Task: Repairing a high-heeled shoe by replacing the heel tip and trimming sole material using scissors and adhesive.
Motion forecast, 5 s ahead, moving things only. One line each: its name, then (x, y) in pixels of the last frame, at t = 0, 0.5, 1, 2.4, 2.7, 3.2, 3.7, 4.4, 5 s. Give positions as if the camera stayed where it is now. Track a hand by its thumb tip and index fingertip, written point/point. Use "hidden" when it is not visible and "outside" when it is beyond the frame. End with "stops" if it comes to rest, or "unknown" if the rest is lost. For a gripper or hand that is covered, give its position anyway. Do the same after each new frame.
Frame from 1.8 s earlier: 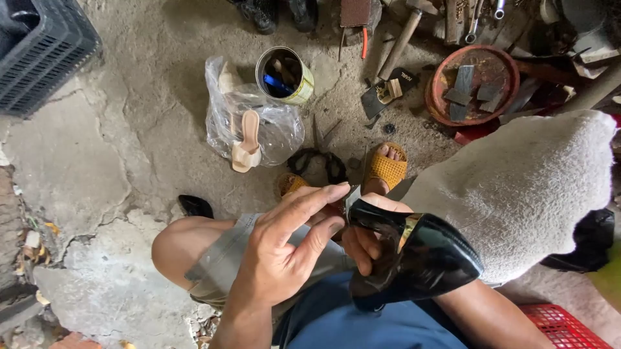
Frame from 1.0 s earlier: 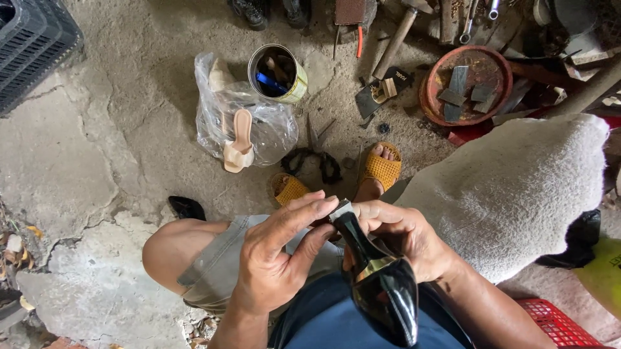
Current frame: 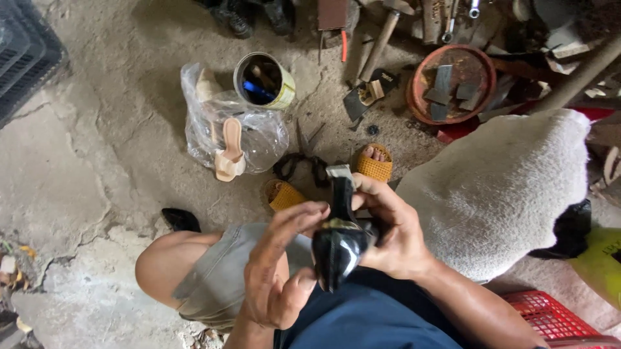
black patent high-heeled shoe with gold trim: (341, 242) (313, 243) (305, 249) (310, 252) (309, 249) (307, 248) (312, 246) (336, 240) (386, 239)
small grey rubber heel-tip piece: (339, 172) (318, 179) (328, 188) (330, 189) (332, 188) (332, 187) (330, 181) (336, 174) (337, 181)
left hand: (313, 270)/(314, 213) (332, 259)/(298, 204) (321, 267)/(301, 206) (339, 273)/(313, 206) (336, 266)/(313, 205) (332, 267)/(309, 204) (341, 264)/(315, 205) (358, 258)/(327, 203) (293, 238)/(288, 203)
right hand: (338, 259)/(348, 178) (328, 257)/(327, 183) (351, 209)/(329, 203) (347, 215)/(340, 197) (351, 205)/(336, 194) (349, 204)/(335, 195) (357, 209)/(332, 187) (331, 254)/(358, 170) (369, 223)/(362, 154)

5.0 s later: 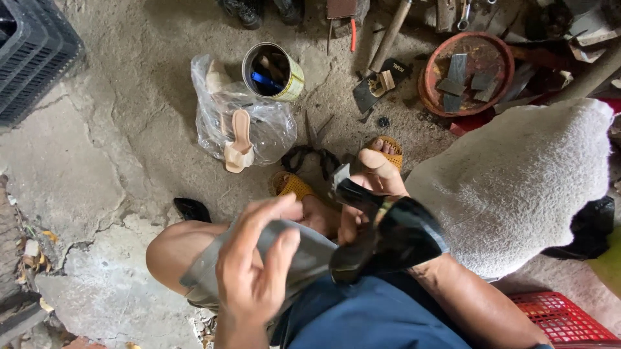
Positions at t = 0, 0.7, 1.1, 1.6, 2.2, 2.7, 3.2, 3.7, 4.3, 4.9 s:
black patent high-heeled shoe with gold trim: (390, 236) (394, 252) (423, 248) (421, 189) (335, 207) (392, 196) (374, 226) (361, 262) (363, 291) (361, 283)
small grey rubber heel-tip piece: (341, 175) (325, 202) (374, 174) (408, 116) (326, 151) (347, 153) (356, 159) (358, 190) (366, 215) (370, 209)
thin blue-tipped pen refill: hidden hidden hidden hidden hidden (349, 141) (346, 138) (270, 144) (328, 297) (347, 266)
left hand: (294, 234)/(289, 198) (326, 229)/(315, 193) (295, 191)/(280, 154) (326, 149)/(320, 148) (353, 158)/(347, 160) (352, 154)/(343, 148) (346, 147)/(341, 148) (268, 149)/(263, 142) (333, 308)/(329, 299) (340, 293)/(339, 290)
right hand: (373, 220)/(367, 148) (383, 218)/(349, 157) (376, 227)/(418, 139) (397, 170)/(459, 91) (328, 208)/(363, 121) (376, 170)/(374, 115) (378, 204)/(398, 130) (347, 262)/(367, 187) (354, 290)/(380, 218) (358, 276)/(388, 211)

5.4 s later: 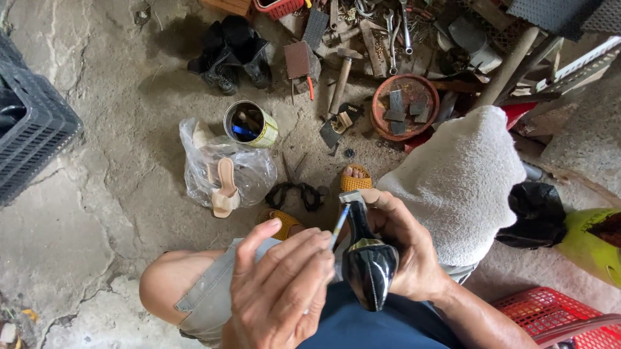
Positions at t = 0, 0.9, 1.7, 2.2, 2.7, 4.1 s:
black patent high-heeled shoe with gold trim: (369, 262) (379, 247) (366, 238) (365, 214) (379, 204) (316, 227)
small grey rubber heel-tip piece: (351, 197) (372, 186) (370, 184) (342, 188) (340, 187) (356, 182)
thin blue-tipped pen refill: (337, 231) (354, 230) (354, 228) (325, 250) (346, 215) (340, 224)
left hand: (333, 269)/(330, 259) (354, 262)/(356, 260) (355, 261)/(359, 257) (323, 271)/(320, 261) (343, 239)/(344, 227) (344, 253)/(345, 252)
right hand: (350, 280)/(359, 196) (381, 231)/(376, 185) (371, 251)/(371, 181) (348, 253)/(353, 182) (343, 255)/(352, 182) (365, 213)/(348, 189)

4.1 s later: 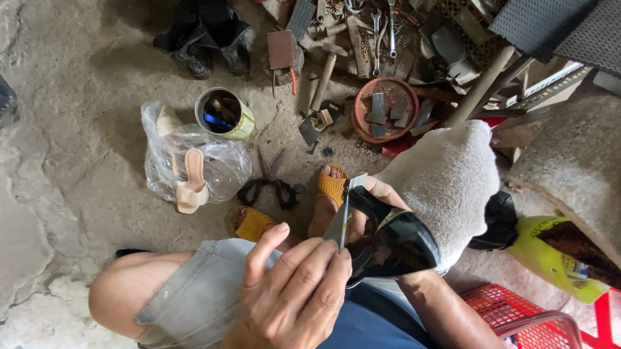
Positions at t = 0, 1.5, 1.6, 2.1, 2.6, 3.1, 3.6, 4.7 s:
black patent high-heeled shoe with gold trim: (393, 242) (369, 240) (352, 246) (308, 237) (275, 214) (300, 189) (300, 183) (300, 183)
small grey rubber heel-tip piece: (357, 181) (350, 178) (341, 181) (322, 183) (327, 168) (334, 166) (331, 170) (333, 171)
thin blue-tipped pen refill: (343, 225) hidden hidden hidden hidden hidden hidden (266, 159)
left hand: (346, 255)/(349, 255) (306, 274)/(317, 246) (342, 293)/(305, 220) (311, 261)/(295, 206) (256, 226)/(244, 183) (306, 179)/(298, 170) (284, 190)/(279, 181) (268, 163)/(265, 164)
right hand: (367, 214)/(346, 187) (355, 217)/(351, 178) (336, 248)/(350, 180) (347, 210)/(329, 184) (342, 177)/(328, 161) (349, 170)/(337, 157) (332, 175)/(338, 165) (335, 168)/(342, 166)

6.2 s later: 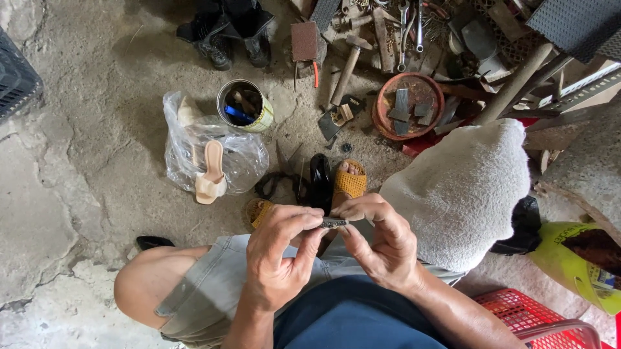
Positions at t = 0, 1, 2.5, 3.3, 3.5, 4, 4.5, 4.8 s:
small grey rubber heel-tip piece: (334, 223) (331, 204) (442, 149) (326, 185) (307, 207) (314, 208) (331, 197) (336, 187)
large scissors with black wrapped handles: (284, 175) (284, 175) (273, 182) (277, 185) (292, 176) (268, 208) (274, 218) (270, 228)
left hand: (325, 230)/(318, 217) (316, 214)/(319, 209) (258, 183)/(252, 190) (261, 204)/(259, 199) (296, 207)/(293, 197) (285, 232)/(280, 197) (296, 236)/(288, 228) (288, 253)/(278, 216)
right hand: (343, 232)/(345, 217) (328, 219)/(323, 197) (446, 158)/(459, 147) (326, 191)/(322, 176) (311, 221)/(308, 203) (320, 219)/(312, 208) (338, 208)/(331, 192) (341, 198)/(334, 186)

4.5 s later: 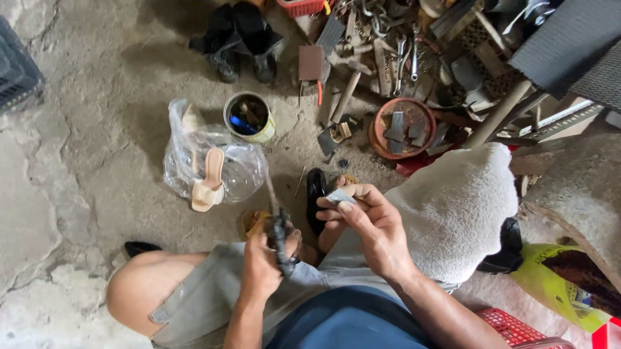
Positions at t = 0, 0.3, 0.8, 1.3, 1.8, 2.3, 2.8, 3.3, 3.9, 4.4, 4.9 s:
small grey rubber heel-tip piece: (340, 198) (342, 190) (331, 201) (322, 212) (325, 212) (325, 214) (328, 218) (326, 224) (332, 226) (331, 231) (335, 235)
large scissors with black wrapped handles: (277, 221) (275, 228) (304, 238) (307, 233) (311, 231) (312, 235) (315, 240) (316, 242) (320, 244) (319, 250) (320, 250)
left hand: (297, 238)/(290, 231) (290, 253)/(284, 216) (303, 277)/(295, 232) (308, 279)/(298, 232) (313, 278)/(300, 234) (312, 283)/(301, 234) (314, 279)/(306, 246) (315, 289)/(307, 242) (320, 285)/(311, 239) (318, 282)/(310, 248) (327, 284)/(310, 240)
right hand: (347, 208)/(340, 194) (348, 200)/(340, 189) (334, 211)/(323, 205) (328, 226)/(324, 221) (331, 226)/(326, 213) (332, 228)/(327, 221) (334, 229)/(327, 224) (332, 235)/(322, 227) (337, 238)/(330, 222) (334, 246)/(328, 231) (334, 252)/(327, 232)

